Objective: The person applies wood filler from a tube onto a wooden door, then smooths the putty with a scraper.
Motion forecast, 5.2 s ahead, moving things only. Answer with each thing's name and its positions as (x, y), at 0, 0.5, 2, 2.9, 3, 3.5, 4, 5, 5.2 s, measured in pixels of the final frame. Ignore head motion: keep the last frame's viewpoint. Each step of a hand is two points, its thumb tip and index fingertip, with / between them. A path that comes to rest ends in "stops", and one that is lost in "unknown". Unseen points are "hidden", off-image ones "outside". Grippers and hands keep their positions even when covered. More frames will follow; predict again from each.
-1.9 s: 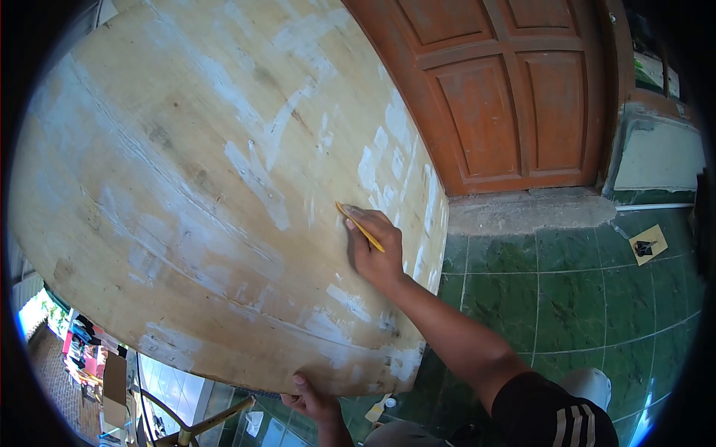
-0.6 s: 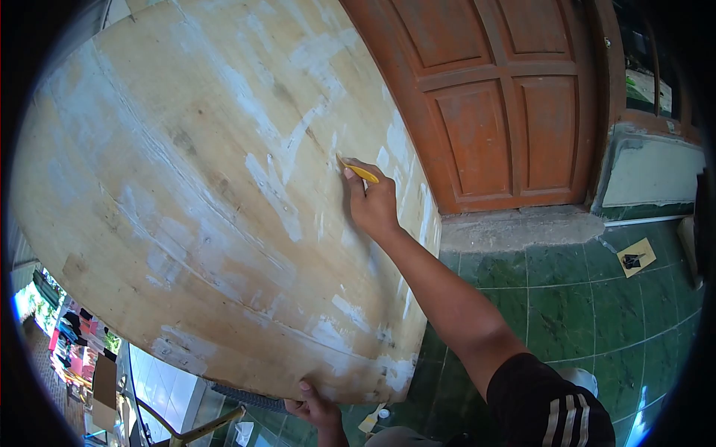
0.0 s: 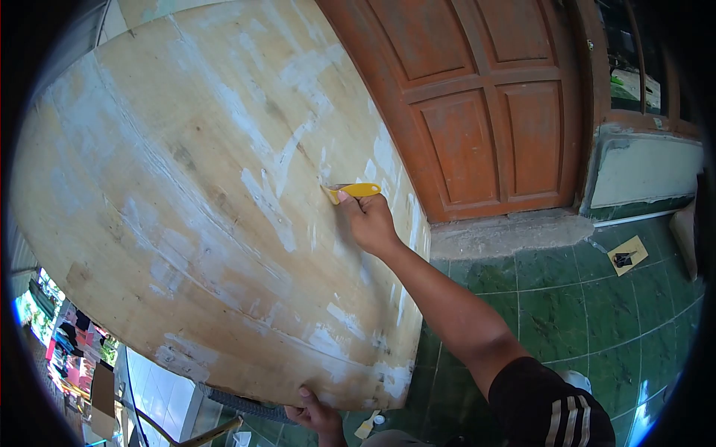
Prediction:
yellow plastic scraper: (350, 191) (329, 196) (347, 261) (326, 238) (321, 335) (294, 300) (357, 320) (649, 188) (641, 161)
plywood door with filler patches: (237, 207) (236, 206) (239, 207) (247, 207) (248, 205) (257, 199) (287, 184) (528, 116) (525, 110)
left hand: (302, 390)/(292, 378) (299, 389)/(287, 374) (296, 387)/(285, 374) (297, 386)/(291, 375) (296, 385)/(292, 373) (311, 393)/(303, 380) (393, 406)/(380, 399) (526, 363)/(527, 346) (439, 401)/(426, 387)
right hand: (341, 195)/(335, 195) (323, 198)/(323, 179) (330, 262)/(322, 252) (317, 241)/(313, 228) (308, 337)/(293, 327) (282, 299)/(270, 278) (334, 325)/(312, 298) (645, 191)/(634, 192) (638, 162)/(630, 161)

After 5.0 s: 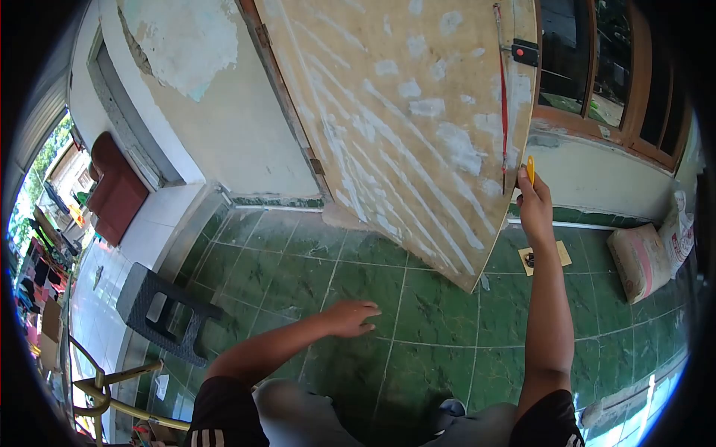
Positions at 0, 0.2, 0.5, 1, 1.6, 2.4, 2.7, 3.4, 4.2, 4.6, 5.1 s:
yellow plastic scraper: (530, 171) (535, 146) (538, 130) (502, 239) (474, 280) (496, 178) (511, 160) (510, 138) (508, 148) (490, 135) (510, 114)
plywood door with filler patches: (408, 95) (414, 91) (414, 116) (414, 126) (414, 126) (406, 86) (408, 84) (407, 76) (401, 73) (395, 75) (394, 74)
blue and white filler tube: hidden hidden (247, 407) (247, 407) (272, 355) (418, 278) (431, 275) stops
shallow cardboard box with dark contents: hidden hidden (264, 397) (262, 397) (283, 342) (430, 266) (440, 257) stops
paintbrush with red-tipped handle: (254, 369) (254, 369) (254, 369) (254, 369) (254, 369) (254, 369) (331, 276) (367, 266) (410, 262) stops
left hand: (372, 329)/(378, 312) (305, 353)/(297, 339) (284, 405)/(262, 402) (270, 400)/(250, 404) (287, 344)/(259, 338) (411, 272)/(387, 265) (351, 285)/(337, 278) (373, 284)/(370, 267) (410, 236)/(421, 217) (411, 150)/(420, 129) (437, 143)/(445, 118)
right hand: (520, 171)/(511, 173) (527, 145)/(523, 146) (529, 132)/(527, 139) (497, 237)/(502, 240) (475, 286)/(479, 285) (496, 184)/(506, 164) (508, 163)/(512, 152) (505, 134)/(511, 131) (498, 146)/(510, 143) (482, 135)/(499, 132) (502, 117)/(507, 111)

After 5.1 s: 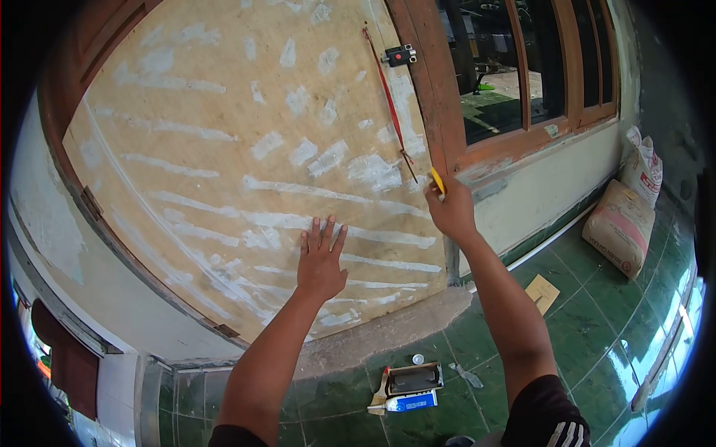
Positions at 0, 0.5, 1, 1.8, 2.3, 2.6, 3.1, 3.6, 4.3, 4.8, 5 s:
yellow plastic scraper: (439, 182) (404, 45) (396, 46) (473, 348) (489, 356) stops
blue and white filler tube: (409, 402) (409, 402) (409, 402) (409, 402) (409, 402) (417, 400) (389, 359) (378, 244) (395, 234) stops
right hand: (428, 192)/(432, 178) (381, 56)/(398, 50) (382, 54)/(400, 50) (478, 355)/(471, 344) (430, 382)/(421, 374) (400, 409)/(389, 398) (388, 365)/(389, 349) (377, 213)/(373, 216) (393, 200)/(390, 206) (389, 197)/(388, 204) (388, 196)/(388, 205)

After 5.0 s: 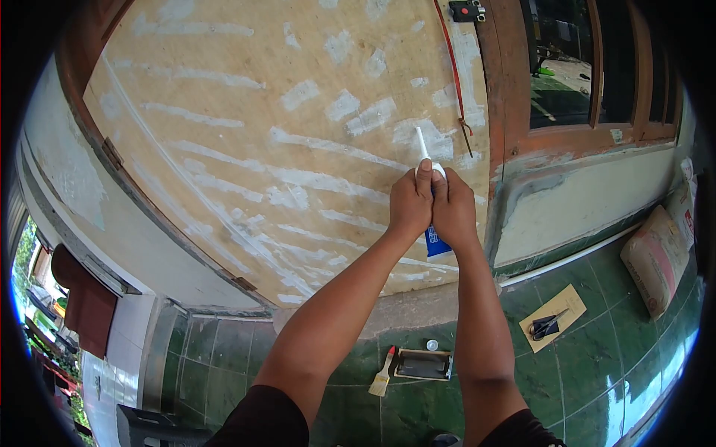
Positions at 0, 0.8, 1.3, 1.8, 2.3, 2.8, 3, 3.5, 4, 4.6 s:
blue and white filler tube: (433, 212) (441, 220) (401, 217) (393, 211) (392, 204) (414, 228) (440, 227) (441, 217) (442, 219) (402, 241)
left hand: (427, 160)/(431, 184) (429, 152)/(439, 187) (385, 148)/(402, 183) (383, 140)/(396, 180) (371, 124)/(400, 154) (383, 151)/(414, 186) (423, 152)/(441, 192) (423, 147)/(441, 184) (423, 144)/(441, 179) (379, 172)/(403, 200)
right hand: (437, 172)/(435, 181) (444, 168)/(440, 183) (400, 168)/(397, 180) (396, 160)/(392, 174) (392, 141)/(402, 161) (403, 173)/(410, 194) (437, 170)/(434, 193) (438, 163)/(438, 188) (439, 160)/(440, 184) (395, 185)/(398, 204)

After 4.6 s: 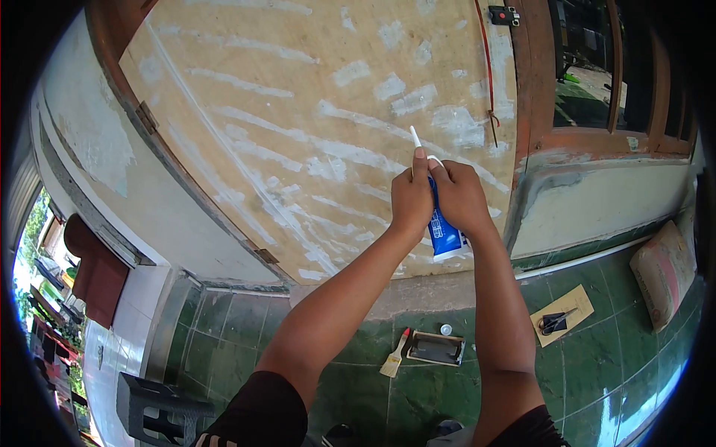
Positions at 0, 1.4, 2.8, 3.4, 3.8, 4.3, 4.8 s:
yellow plastic scraper: hidden hidden (504, 338) (496, 157) (456, 134) (457, 138) (435, 135)
blue and white filler tube: (439, 210) (404, 206) (408, 370) stops
left hand: (421, 148)/(438, 177) (393, 150)/(401, 180) (420, 358)/(410, 355) (396, 353)/(394, 337) (351, 427)/(361, 400) (345, 401)/(346, 390) (343, 403)/(348, 391)
right hand: (434, 161)/(434, 180) (399, 166)/(395, 185) (505, 349)/(510, 343) (481, 155)/(487, 151) (460, 133)/(465, 119) (454, 136)/(455, 126) (439, 142)/(450, 117)

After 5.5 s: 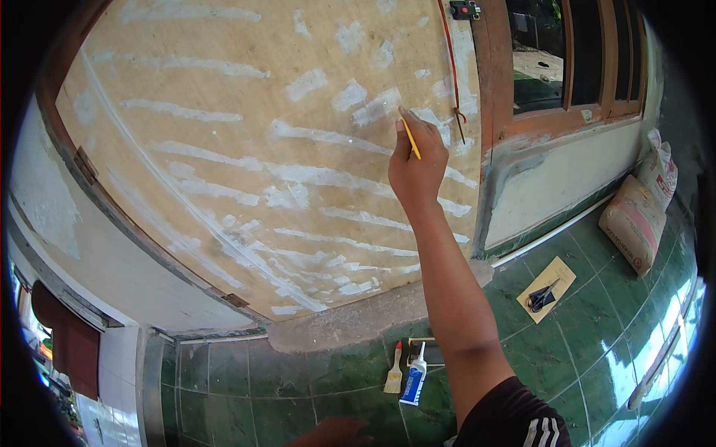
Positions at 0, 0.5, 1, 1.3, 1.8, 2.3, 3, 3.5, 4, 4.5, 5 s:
yellow plastic scraper: (411, 134) (378, 132) (354, 165) (332, 184) (360, 166) (332, 179) (440, 139) (449, 133) (391, 143) (449, 133) (407, 130)
right hand: (399, 132)/(401, 113) (379, 141)/(377, 112) (354, 168)/(356, 142) (339, 192)/(328, 159) (359, 165)/(360, 143) (327, 189)/(330, 164) (436, 135)/(426, 133) (439, 131)/(440, 122) (391, 147)/(403, 119) (442, 134)/(445, 122) (397, 131)/(398, 109)

